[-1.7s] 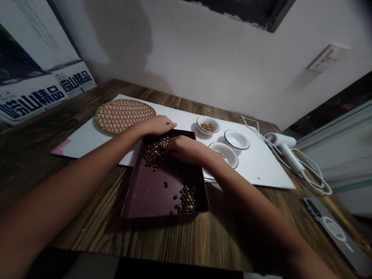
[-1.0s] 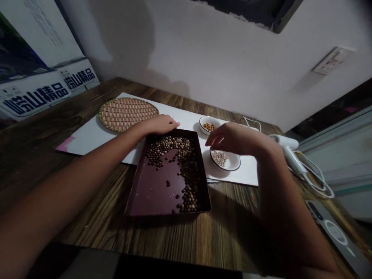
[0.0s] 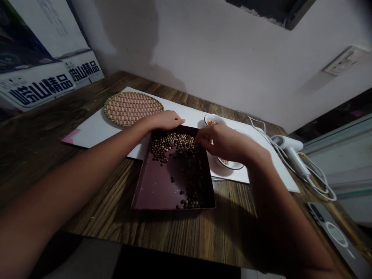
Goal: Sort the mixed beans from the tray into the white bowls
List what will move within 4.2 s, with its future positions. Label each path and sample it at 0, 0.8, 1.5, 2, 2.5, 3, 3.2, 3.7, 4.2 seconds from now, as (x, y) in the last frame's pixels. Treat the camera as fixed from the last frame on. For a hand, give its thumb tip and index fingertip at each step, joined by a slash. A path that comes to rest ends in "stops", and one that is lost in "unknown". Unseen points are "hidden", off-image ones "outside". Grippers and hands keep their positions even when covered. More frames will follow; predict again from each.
right hand: (202, 144)/(198, 150) (202, 158)/(201, 165) (204, 156)/(204, 165) (205, 163)/(198, 168) (227, 144)/(223, 144) (201, 158)/(194, 158) (196, 142)/(188, 144) (184, 149)/(178, 152) (173, 144)/(168, 149)

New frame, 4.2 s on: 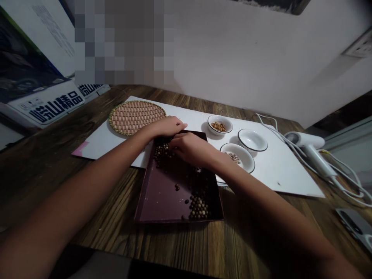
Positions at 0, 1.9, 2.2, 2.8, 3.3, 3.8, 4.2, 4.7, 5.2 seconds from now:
left hand: (187, 128)/(177, 134) (187, 128)/(178, 134) (188, 127)/(176, 132) (188, 128)/(177, 133) (186, 127)/(183, 133) (185, 116)/(183, 129) (186, 120)/(184, 131) stops
right hand: (175, 151)/(171, 155) (193, 148)/(190, 154) unknown

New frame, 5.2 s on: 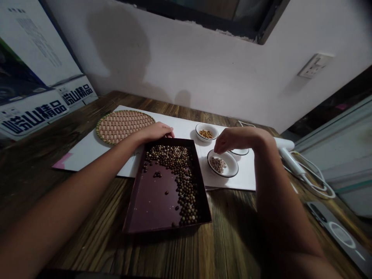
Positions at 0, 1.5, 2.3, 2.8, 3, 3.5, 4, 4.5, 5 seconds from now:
right hand: (220, 153)/(215, 154) (191, 141)/(188, 141) (180, 147)/(179, 152) (178, 153)/(178, 155) (179, 152)/(177, 155) (214, 151)/(213, 152) (188, 150)/(179, 154) (183, 157)/(174, 160) (182, 156)/(175, 158)

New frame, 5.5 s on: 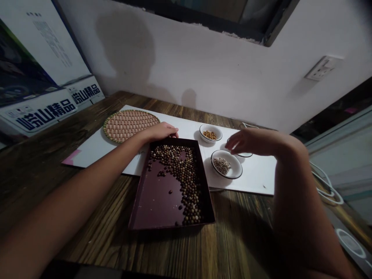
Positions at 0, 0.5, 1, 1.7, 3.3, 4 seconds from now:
right hand: (228, 149)/(221, 149) (194, 148)/(194, 155) (193, 152)/(192, 155) (194, 158)/(193, 162) (194, 159)/(191, 163) unknown

